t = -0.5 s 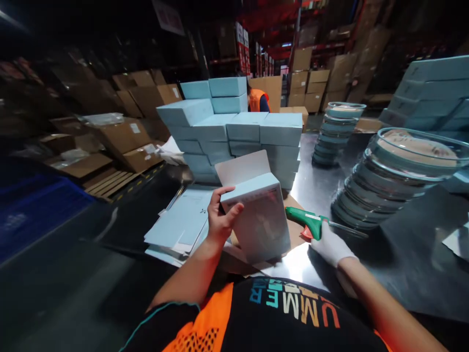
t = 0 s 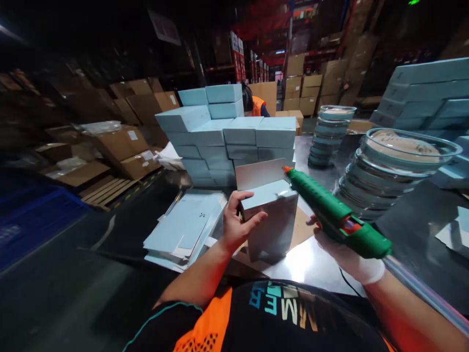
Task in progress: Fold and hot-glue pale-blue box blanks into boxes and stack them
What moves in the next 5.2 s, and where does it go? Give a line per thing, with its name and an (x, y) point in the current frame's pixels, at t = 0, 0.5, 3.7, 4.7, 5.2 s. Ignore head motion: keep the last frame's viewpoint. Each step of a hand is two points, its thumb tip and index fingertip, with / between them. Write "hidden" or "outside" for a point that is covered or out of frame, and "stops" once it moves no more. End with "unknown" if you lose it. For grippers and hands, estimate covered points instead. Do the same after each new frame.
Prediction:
green hot glue gun: hidden (330, 197) hidden hidden (310, 225)
pale-blue cardboard box: (269, 215) (270, 220) (263, 231) (274, 220) (266, 221)
left hand: (265, 210)/(252, 196) (264, 213)/(251, 197) (253, 244)/(246, 222) (268, 225)/(257, 210) (257, 219)/(247, 206)

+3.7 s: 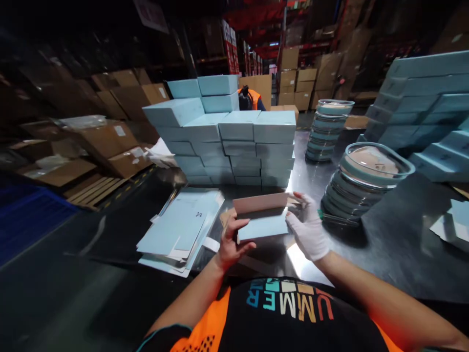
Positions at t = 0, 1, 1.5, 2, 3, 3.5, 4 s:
pale-blue cardboard box: (263, 230) (275, 219) (267, 219) (273, 222) (239, 149) (203, 108) (203, 108)
pale-blue cardboard box: (178, 225) (178, 225) (178, 225) (178, 225) (178, 225) (178, 225) (182, 204)
left hand: (254, 244)/(245, 221) (269, 224)/(257, 208) (258, 219)/(246, 205) (261, 227)/(254, 210) (222, 162)/(228, 168) (195, 141)/(186, 149) (178, 192)/(164, 187)

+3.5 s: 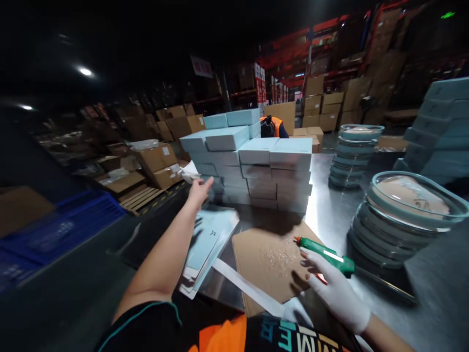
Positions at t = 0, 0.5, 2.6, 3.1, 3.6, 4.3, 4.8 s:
green hot glue gun: (328, 258) (328, 258) (324, 260) (332, 249) (343, 232) (331, 283) (331, 283)
pale-blue cardboard box: (207, 238) (196, 224) (267, 248) (272, 252) (271, 253) (282, 254) (288, 265)
left hand: (216, 166)/(209, 172) (196, 210)/(186, 205) (246, 231)/(246, 217) (270, 240)/(263, 223) (263, 240)/(257, 223) (268, 253)/(260, 230) (275, 265)/(286, 225)
right hand: (303, 270)/(296, 252) (293, 270)/(286, 255) (328, 277)/(330, 260) unknown

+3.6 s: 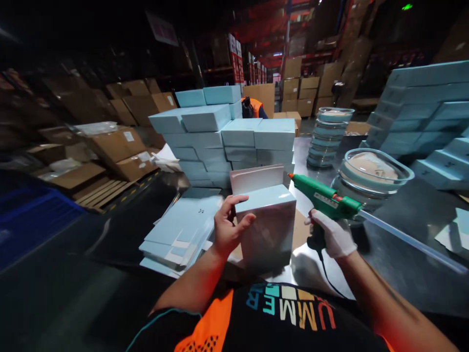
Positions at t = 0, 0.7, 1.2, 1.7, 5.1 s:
green hot glue gun: (324, 199) (316, 231) stops
pale-blue cardboard box: (264, 223) (273, 224) (276, 232) (258, 180) (270, 228)
lidded glass container: (374, 172) (374, 172) (374, 172) (388, 144) hidden
left hand: (255, 213)/(247, 200) (261, 224)/(251, 206) (267, 234)/(276, 198) (240, 208)/(221, 188) (258, 229)/(253, 217)
right hand: (306, 208)/(307, 217) (283, 217)/(283, 192) (290, 233)/(282, 206) (394, 144)/(393, 155) (281, 210)/(275, 200)

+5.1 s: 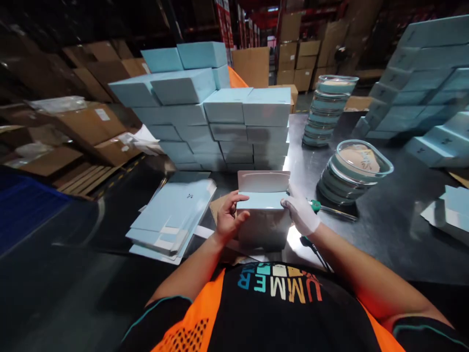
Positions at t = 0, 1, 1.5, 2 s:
pale-blue cardboard box: (263, 210) (285, 178) (223, 90) (221, 85)
left hand: (249, 213)/(245, 200) (252, 205)/(256, 195) (209, 78)/(214, 89) (195, 193)/(180, 188)
right hand: (275, 192)/(269, 181) (294, 178)/(304, 167) (356, 175)/(366, 161) (350, 178)/(360, 167)

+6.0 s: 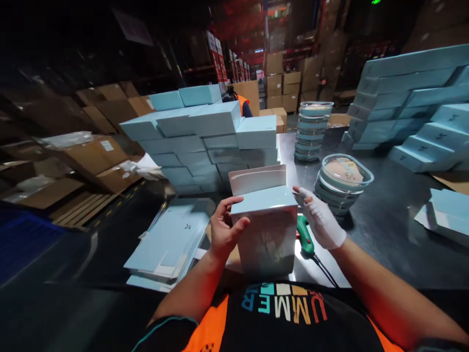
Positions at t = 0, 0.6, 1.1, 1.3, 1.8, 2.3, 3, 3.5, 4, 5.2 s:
pale-blue cardboard box: (265, 224) (257, 232) (253, 193) (262, 162) (312, 170) (309, 181) (257, 214) (255, 217) (264, 227) (253, 224)
lidded glass container: (346, 173) (346, 173) (346, 173) (343, 173) (353, 182) (373, 159) (321, 183) (312, 197) (259, 227) hidden
left hand: (250, 220)/(241, 201) (244, 223)/(240, 213) (225, 200)/(211, 170) (257, 200)/(258, 195) (297, 198)/(302, 194) (295, 209)/(298, 203) (249, 241)/(234, 216) (251, 244)/(240, 218) (252, 254)/(242, 223) (239, 225)/(235, 212)
right hand: (296, 197)/(289, 194) (279, 224)/(270, 215) (310, 198)/(317, 166) (345, 184)/(342, 185) (352, 183)/(350, 184) (392, 156)/(395, 163) (326, 164)/(335, 168) (300, 182)/(310, 183) (294, 240)/(297, 202) unknown

